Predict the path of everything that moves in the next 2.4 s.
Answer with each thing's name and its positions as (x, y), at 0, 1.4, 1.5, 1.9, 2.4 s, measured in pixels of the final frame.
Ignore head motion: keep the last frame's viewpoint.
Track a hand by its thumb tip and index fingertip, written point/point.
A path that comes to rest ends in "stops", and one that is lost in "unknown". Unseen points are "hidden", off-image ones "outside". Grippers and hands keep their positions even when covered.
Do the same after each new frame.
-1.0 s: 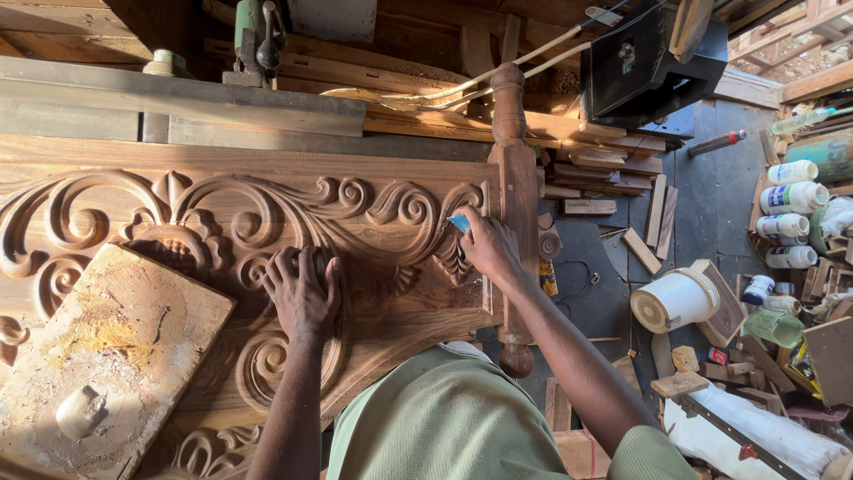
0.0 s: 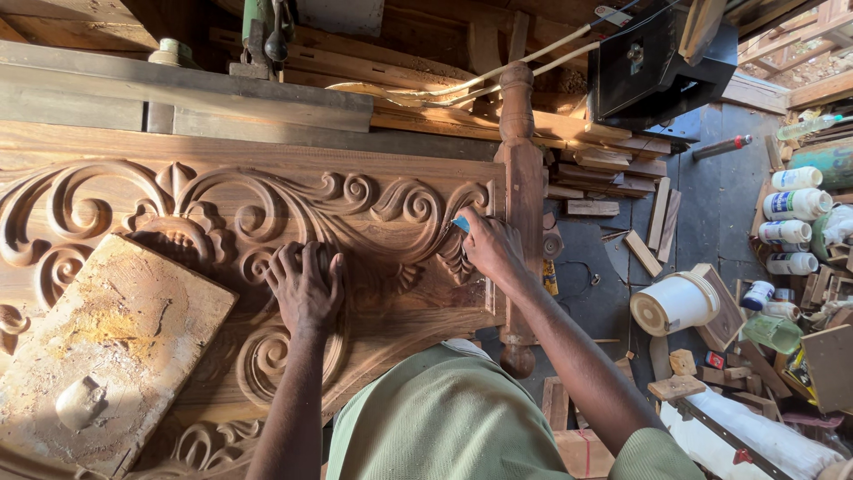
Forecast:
blue putty scraper: (461, 224) (454, 240) (450, 241) (472, 262) (442, 310)
left hand: (339, 256)/(311, 242) (338, 260)/(311, 244) (337, 259)/(310, 244) (364, 262)/(347, 251) (440, 299)/(445, 301)
right hand: (472, 235)/(462, 215) (460, 251)/(451, 231) (457, 255)/(448, 234) (470, 253)/(470, 228) (483, 267)/(465, 252)

